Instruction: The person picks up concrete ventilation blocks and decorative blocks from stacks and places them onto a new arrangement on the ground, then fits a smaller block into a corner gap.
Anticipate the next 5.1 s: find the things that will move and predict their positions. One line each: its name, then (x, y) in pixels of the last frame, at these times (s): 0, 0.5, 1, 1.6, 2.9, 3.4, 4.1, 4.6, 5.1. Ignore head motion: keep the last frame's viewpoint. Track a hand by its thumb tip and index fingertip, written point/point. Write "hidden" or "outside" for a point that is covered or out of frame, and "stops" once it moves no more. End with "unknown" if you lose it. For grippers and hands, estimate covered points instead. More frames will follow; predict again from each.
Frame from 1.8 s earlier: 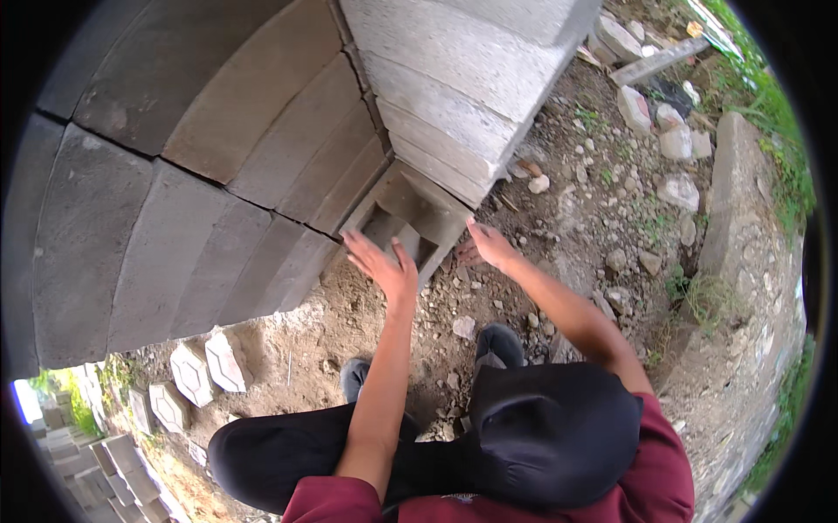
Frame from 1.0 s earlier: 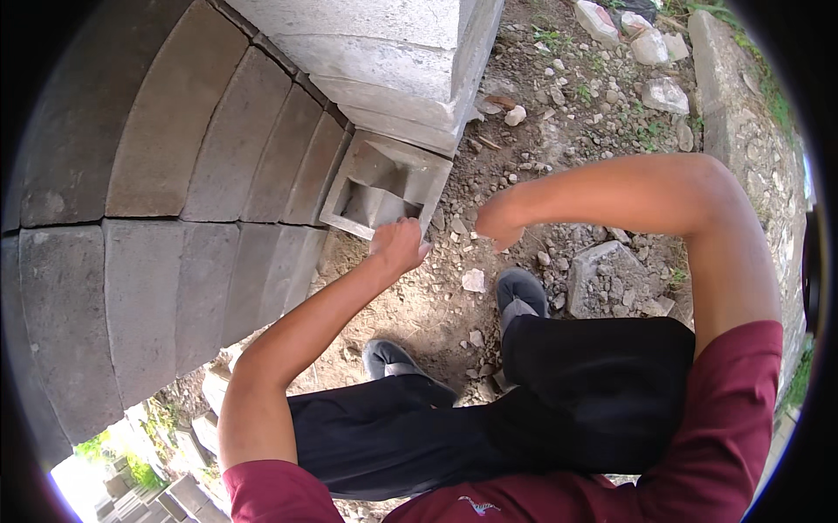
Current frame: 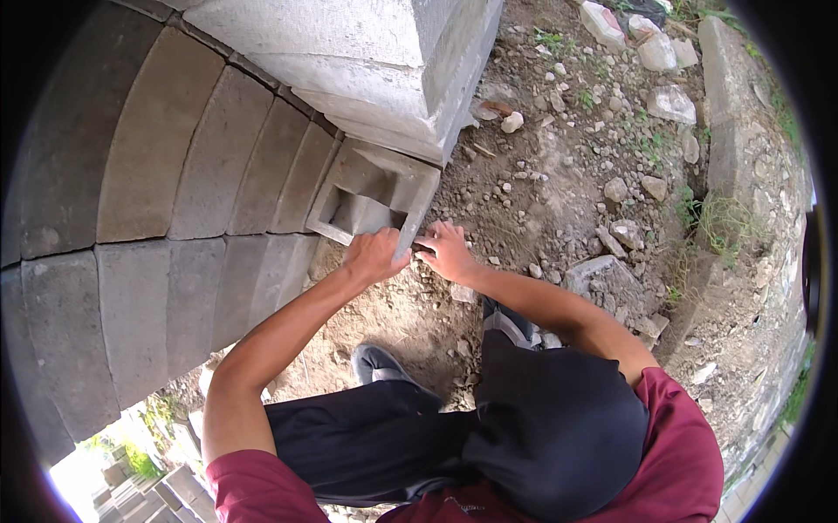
left hand: (407, 253)/(390, 242) (407, 270)/(393, 238) (431, 206)/(408, 184) (427, 199)/(415, 178) (421, 219)/(414, 185) (422, 218)/(414, 182) (421, 219)/(414, 183) (420, 220)/(412, 184) (442, 223)/(451, 195)
right hand: (424, 255)/(417, 241) (445, 248)/(445, 220) (449, 237)/(452, 225) (449, 205)/(451, 195) (440, 199)/(446, 195) (440, 201)/(441, 199) (494, 161)/(494, 150) (493, 157)/(496, 147) (525, 174)/(524, 166)

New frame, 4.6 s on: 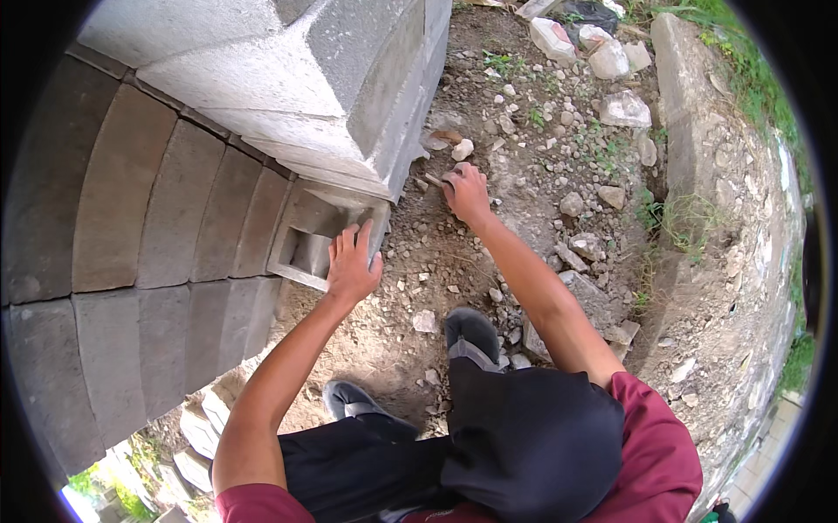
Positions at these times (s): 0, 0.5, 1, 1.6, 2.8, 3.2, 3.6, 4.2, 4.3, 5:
left hand: (378, 255)/(368, 220) (399, 257)/(405, 229) (407, 224)/(414, 211) (360, 236)/(364, 227) (359, 244)/(363, 233) (366, 246)/(362, 232) (374, 264)/(369, 236) stops
right hand: (449, 185)/(451, 176) (481, 200)/(480, 192) (501, 215)/(500, 206) (419, 230)/(421, 222) (387, 258)/(390, 251) (422, 239)/(419, 228) (462, 232)/(454, 223) (385, 264)/(386, 259) (382, 266)/(382, 260) (420, 263)/(441, 232)

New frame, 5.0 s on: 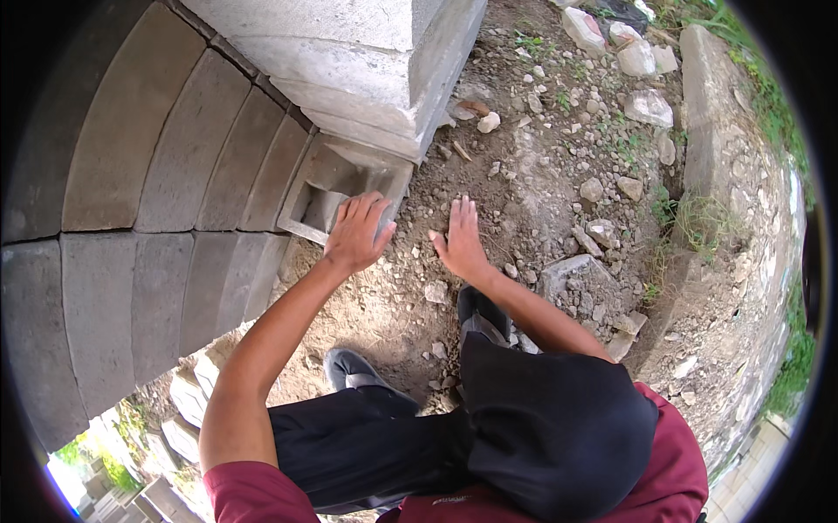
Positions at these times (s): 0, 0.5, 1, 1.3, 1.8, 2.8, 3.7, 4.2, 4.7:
left hand: (392, 226)/(387, 200) (391, 226)/(388, 201) (391, 225)/(388, 202) (391, 224)/(389, 202) (391, 223)/(390, 201) (386, 226)/(390, 200) (387, 226)/(390, 202) (386, 219)/(385, 200) (220, 311)/(210, 297)
right hand: (437, 232)/(460, 203) (417, 256)/(433, 221) unknown

